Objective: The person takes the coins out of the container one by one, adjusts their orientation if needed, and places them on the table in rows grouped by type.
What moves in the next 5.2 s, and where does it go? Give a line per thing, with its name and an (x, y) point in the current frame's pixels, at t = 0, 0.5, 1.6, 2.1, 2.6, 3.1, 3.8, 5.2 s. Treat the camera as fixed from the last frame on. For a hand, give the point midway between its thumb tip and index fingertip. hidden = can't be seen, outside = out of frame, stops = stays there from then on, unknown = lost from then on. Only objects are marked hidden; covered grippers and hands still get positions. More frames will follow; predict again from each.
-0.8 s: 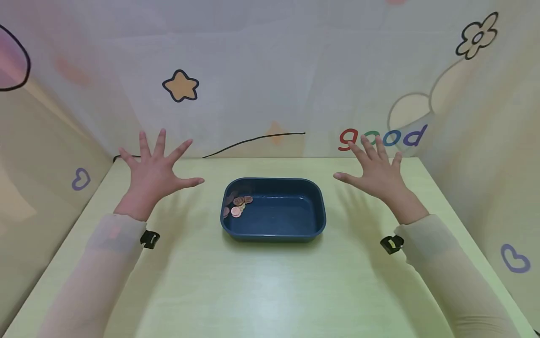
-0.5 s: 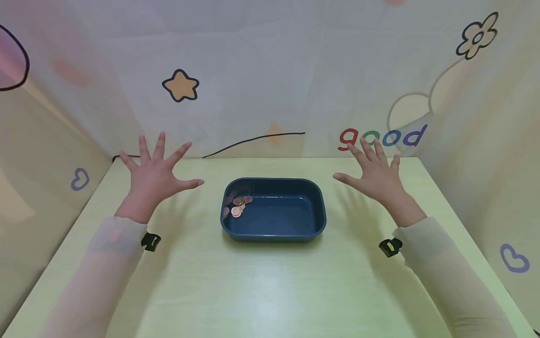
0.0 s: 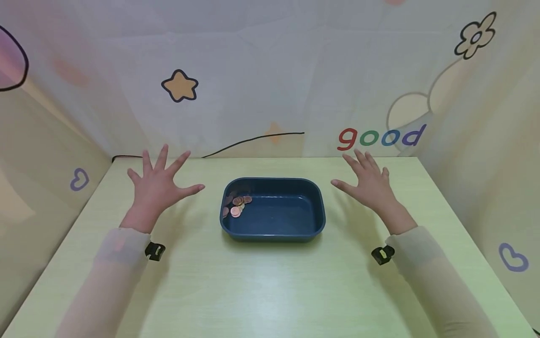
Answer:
left hand: (203, 170) (205, 176) (219, 183) (226, 189) (228, 192) stops
right hand: (337, 169) (332, 173) (300, 174) (281, 178) (267, 183) (259, 189) (253, 197) (254, 203)

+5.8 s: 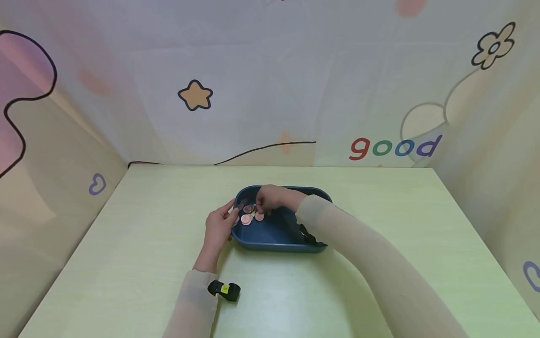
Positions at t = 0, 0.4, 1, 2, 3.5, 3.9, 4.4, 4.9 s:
copper coin: (259, 216) (258, 209) (268, 196) (320, 191) (343, 212) (340, 214) stops
right hand: (265, 209) (264, 203) (271, 191) (320, 189) (342, 208) (339, 210) stops

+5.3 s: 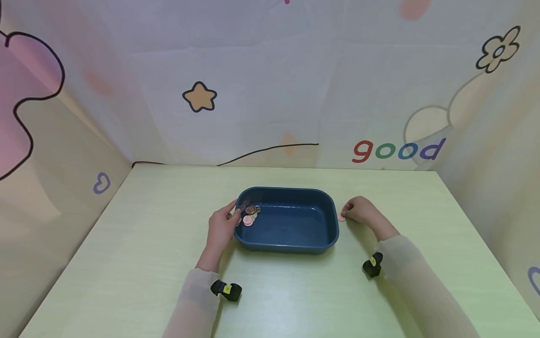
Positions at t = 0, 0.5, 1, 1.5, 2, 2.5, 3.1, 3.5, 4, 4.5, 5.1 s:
copper coin: (251, 209) (251, 209) (251, 209) (251, 209) (251, 209) (251, 209) (250, 210) (250, 210) (251, 212) (254, 214) (261, 213)
right hand: (341, 212) (342, 187) (316, 177) (284, 184) (268, 192) (258, 203) (253, 207) (254, 208) (256, 209) (259, 209) (265, 208)

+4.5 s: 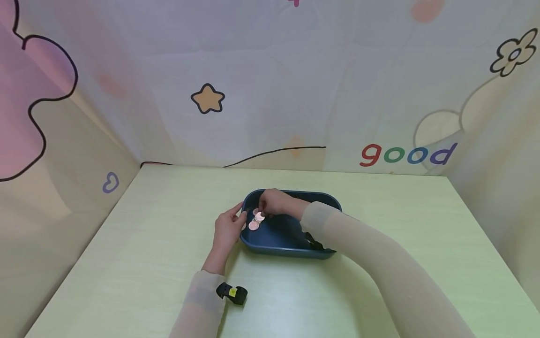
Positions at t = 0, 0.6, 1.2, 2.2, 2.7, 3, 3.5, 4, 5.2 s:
copper coin: (260, 216) (267, 215) (269, 210) (307, 199) (326, 198) (341, 202) (357, 211) (364, 219) (365, 222)
right hand: (265, 211) (271, 210) (274, 205) (308, 194) (327, 194) (341, 198) (356, 207) (364, 215) (363, 218)

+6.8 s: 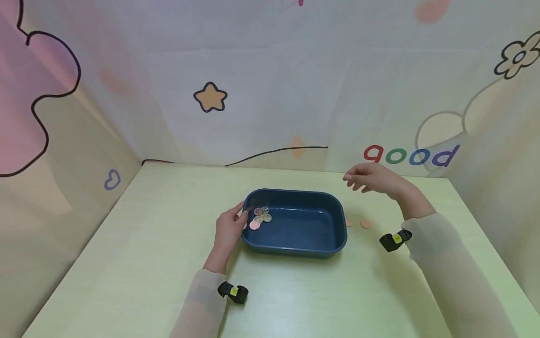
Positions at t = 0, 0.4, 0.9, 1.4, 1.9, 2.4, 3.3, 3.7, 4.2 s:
gold coin: (267, 217) (267, 217) (267, 217) (267, 217) (267, 217) (267, 219) (275, 214) (292, 202) (314, 204)
right hand: (343, 180) (318, 182) (290, 194) (277, 205) (272, 212) (270, 215) (278, 207) (295, 196) (315, 200)

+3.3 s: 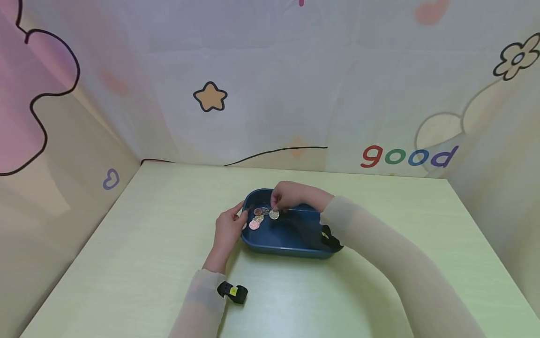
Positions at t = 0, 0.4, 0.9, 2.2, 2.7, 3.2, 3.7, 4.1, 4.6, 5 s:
gold coin: (274, 214) (292, 202) (314, 204) (356, 228) (353, 238) stops
right hand: (278, 207) (294, 196) (315, 200) (355, 223) (352, 230) (352, 233) (352, 233) (352, 233) (351, 232) (351, 217)

